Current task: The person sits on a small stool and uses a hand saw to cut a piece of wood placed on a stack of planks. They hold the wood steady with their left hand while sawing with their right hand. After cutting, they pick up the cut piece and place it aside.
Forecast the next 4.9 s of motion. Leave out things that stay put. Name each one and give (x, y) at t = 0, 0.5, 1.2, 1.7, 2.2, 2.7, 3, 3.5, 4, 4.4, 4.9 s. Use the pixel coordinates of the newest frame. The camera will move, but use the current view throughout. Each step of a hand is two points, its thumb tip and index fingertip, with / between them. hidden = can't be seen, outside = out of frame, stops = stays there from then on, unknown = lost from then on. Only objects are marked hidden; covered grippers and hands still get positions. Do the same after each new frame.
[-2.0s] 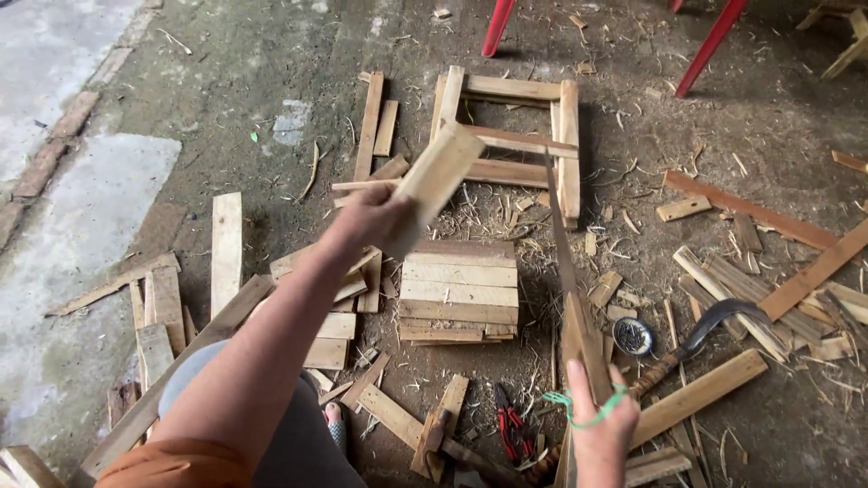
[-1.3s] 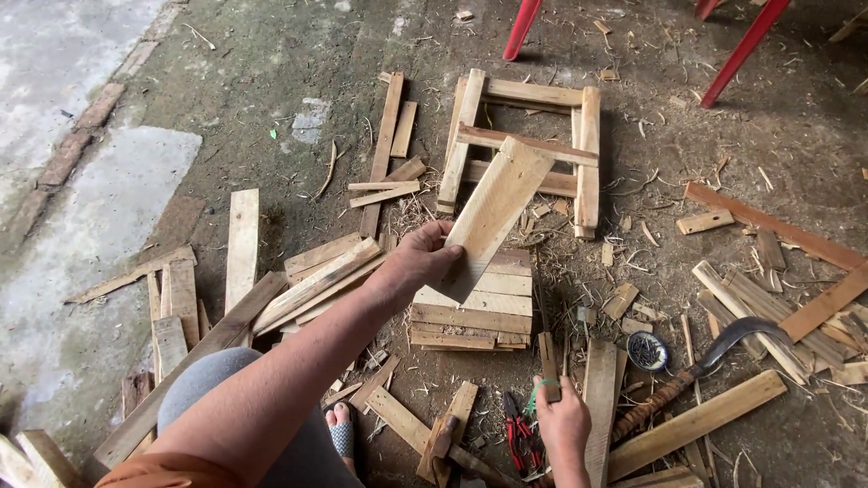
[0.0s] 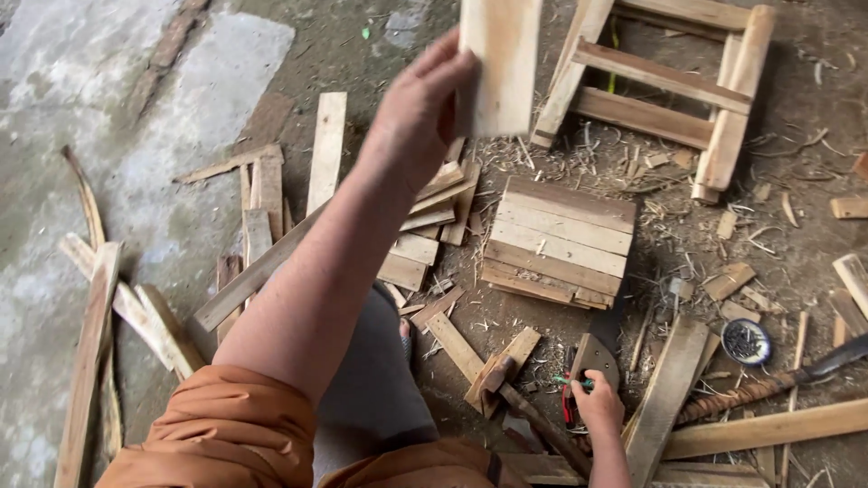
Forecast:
hand saw with green loop: (604, 339) (598, 316) (590, 317) (597, 328) (585, 329) (554, 335) (572, 319) stops
short wide pale board: (499, 57) (278, 161) (280, 285) (312, 273) stops
long pale plank: (437, 182) (437, 182) (437, 182) (437, 182) (437, 182) (437, 182) (437, 182) (378, 168) (375, 158) (372, 155) (349, 90)
long thin wooden slat: (442, 197) (442, 197) (442, 197) (442, 197) (442, 197) (442, 197) (442, 197) (383, 175) (382, 161) (376, 157) (362, 125)
left hand: (466, 62)/(469, 33) (276, 187)/(274, 174) (258, 302)/(258, 289) (262, 298)/(255, 280) (283, 290)/(277, 270) (298, 249)/(292, 225) (333, 209)/(326, 176) (342, 204)/(333, 169) (332, 181)/(335, 162) (328, 180)/(327, 175) (305, 128)/(304, 130)
right hand: (575, 381)/(588, 374) (566, 358)/(576, 354) (556, 368)/(566, 364) (563, 384)/(574, 380) (557, 390)/(567, 385) (513, 385)/(523, 372) (504, 401)/(513, 383) (502, 388)/(511, 376) (501, 386)/(510, 372) (502, 383)/(512, 371) (523, 388)/(531, 375)

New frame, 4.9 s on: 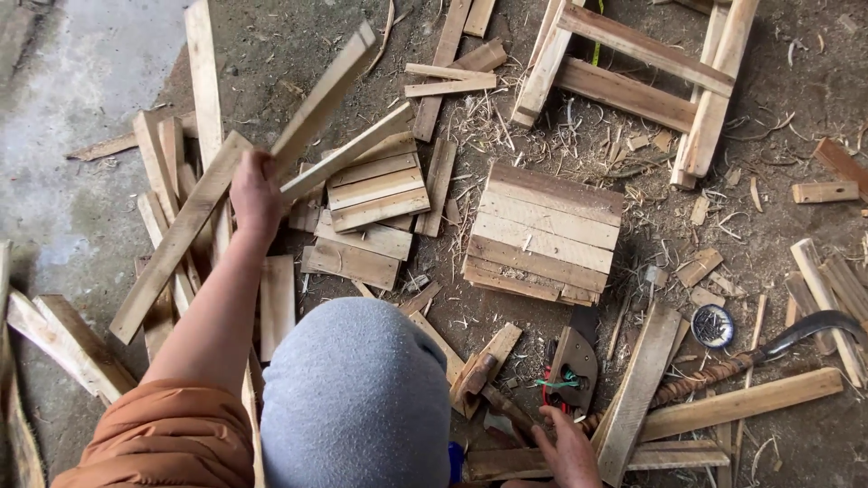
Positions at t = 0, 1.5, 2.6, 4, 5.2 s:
hand saw with green loop: (579, 335) (579, 335) (579, 335) (579, 335) (597, 313)
long pale plank: (320, 106) (385, 166) stops
long thin wooden slat: (342, 155) (502, 227) (392, 224) stops
wooden-handled hammer: (502, 403) (502, 403) (514, 377) (718, 369) (743, 473)
left hand: (269, 159)/(268, 161) (475, 218)/(463, 218) (494, 269)/(496, 259) (493, 350)/(510, 349) (504, 359)/(508, 337)
right hand: (537, 431)/(543, 412) (560, 415)/(563, 403) (539, 407)/(547, 391) (706, 395)/(721, 410) (578, 383)/(590, 378)

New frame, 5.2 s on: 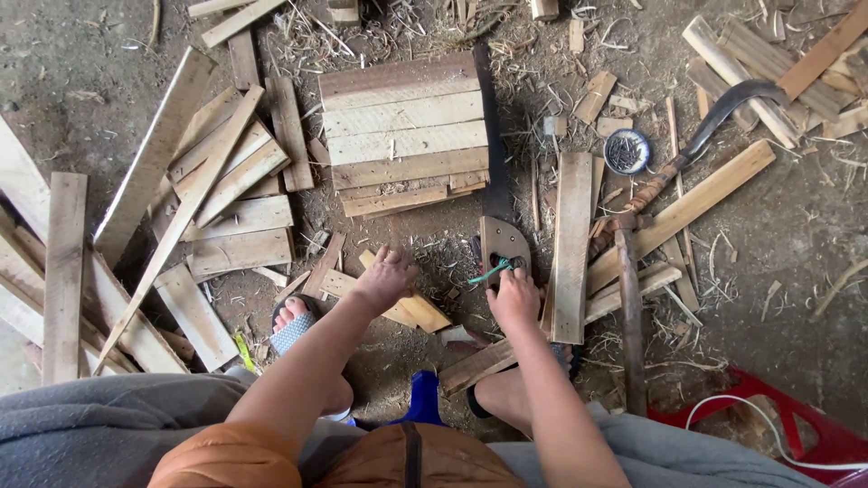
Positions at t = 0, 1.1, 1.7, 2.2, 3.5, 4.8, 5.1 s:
hand saw with green loop: (499, 214) (547, 228) (602, 198) (466, 155) (407, 165) (385, 110) (395, 154)
short orange-brown wood piece: (407, 296) (401, 191) (392, 151) (382, 62) (341, 101) (334, 96) (333, 96)
left hand: (411, 299)/(407, 277) (374, 199)/(368, 197) (362, 145)/(364, 142) (372, 47)/(372, 60) (363, 104)/(358, 90) (337, 75)/(343, 98) (337, 76)/(343, 97)
right hand: (490, 292)/(503, 281) (518, 298)/(532, 276) (638, 256)/(611, 257) (573, 244)/(535, 257) (459, 276)/(465, 285) (436, 214)/(442, 217) (446, 261)/(454, 271)

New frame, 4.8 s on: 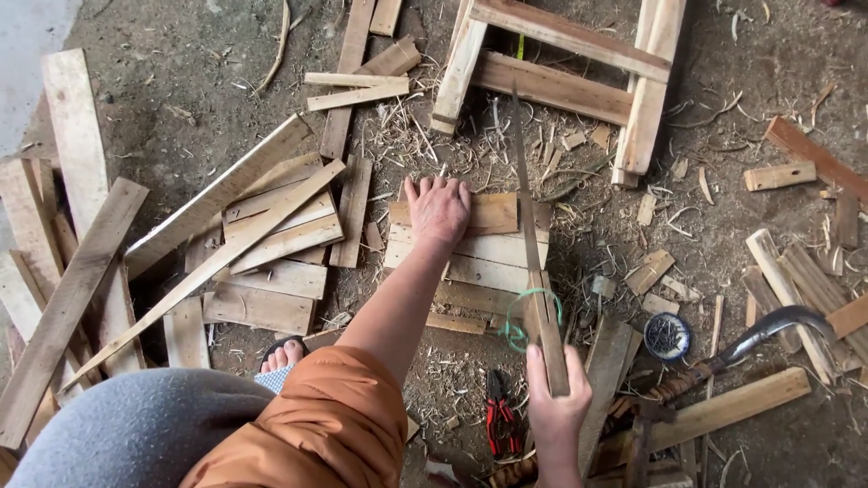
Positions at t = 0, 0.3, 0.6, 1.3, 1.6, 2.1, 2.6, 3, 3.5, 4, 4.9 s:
hand saw with green loop: (533, 258) (526, 296) (522, 272) (525, 291) (522, 266) (523, 266) (526, 265) (521, 245) (522, 236) (521, 237) (527, 251)
right hand: (533, 353)/(536, 357) (527, 399)/(529, 409) (519, 361)/(519, 371) (525, 385)/(527, 388) (522, 353)/(521, 361) (524, 354)/(524, 357) (524, 359)/(527, 361) (523, 328)/(526, 339) (525, 320)/(526, 327) (520, 322)/(522, 331) (527, 344)/(527, 351)

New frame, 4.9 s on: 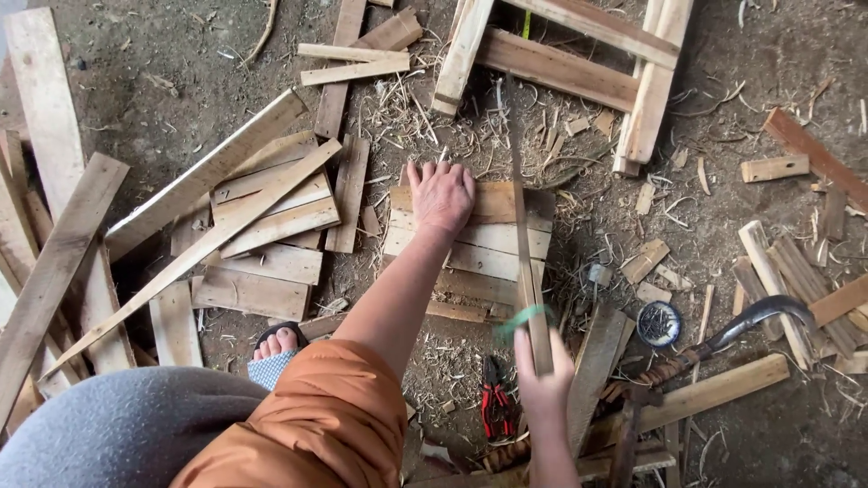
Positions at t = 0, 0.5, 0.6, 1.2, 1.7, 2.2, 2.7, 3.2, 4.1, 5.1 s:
hand saw with green loop: (523, 247) (525, 240) (523, 226) (530, 265) (528, 267) (524, 257) (527, 244) (529, 246) (526, 223) (532, 235)
right hand: (522, 341)/(521, 347) (522, 331)/(523, 336) (520, 316)/(521, 329) (526, 360)/(528, 361) (524, 361)/(524, 365) (524, 348)/(525, 348) (527, 334)/(530, 338) (530, 335)/(533, 335) (524, 311)/(527, 318) (523, 325)/(525, 330)

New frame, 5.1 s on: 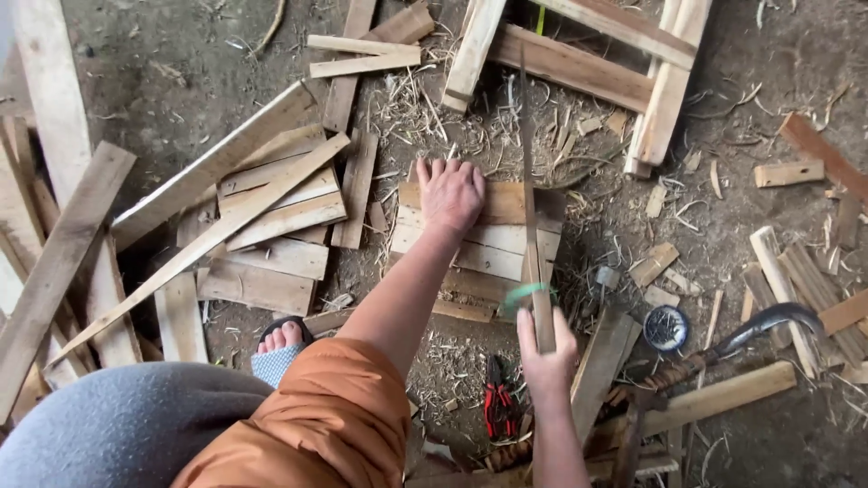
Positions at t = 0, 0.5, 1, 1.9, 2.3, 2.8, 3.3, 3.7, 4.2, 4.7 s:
hand saw with green loop: (532, 233) (529, 239) (528, 236) (534, 282) (535, 306) (533, 312) (534, 310) (528, 260) stops
right hand: (522, 324)/(524, 329) (524, 331)/(524, 338) (522, 328)/(523, 336) (531, 382)/(531, 384) (530, 405)/(531, 402) (533, 415)/(530, 413) (531, 406)/(531, 401) (523, 354)/(523, 353) (521, 349)/(521, 347) (522, 358)/(525, 358)

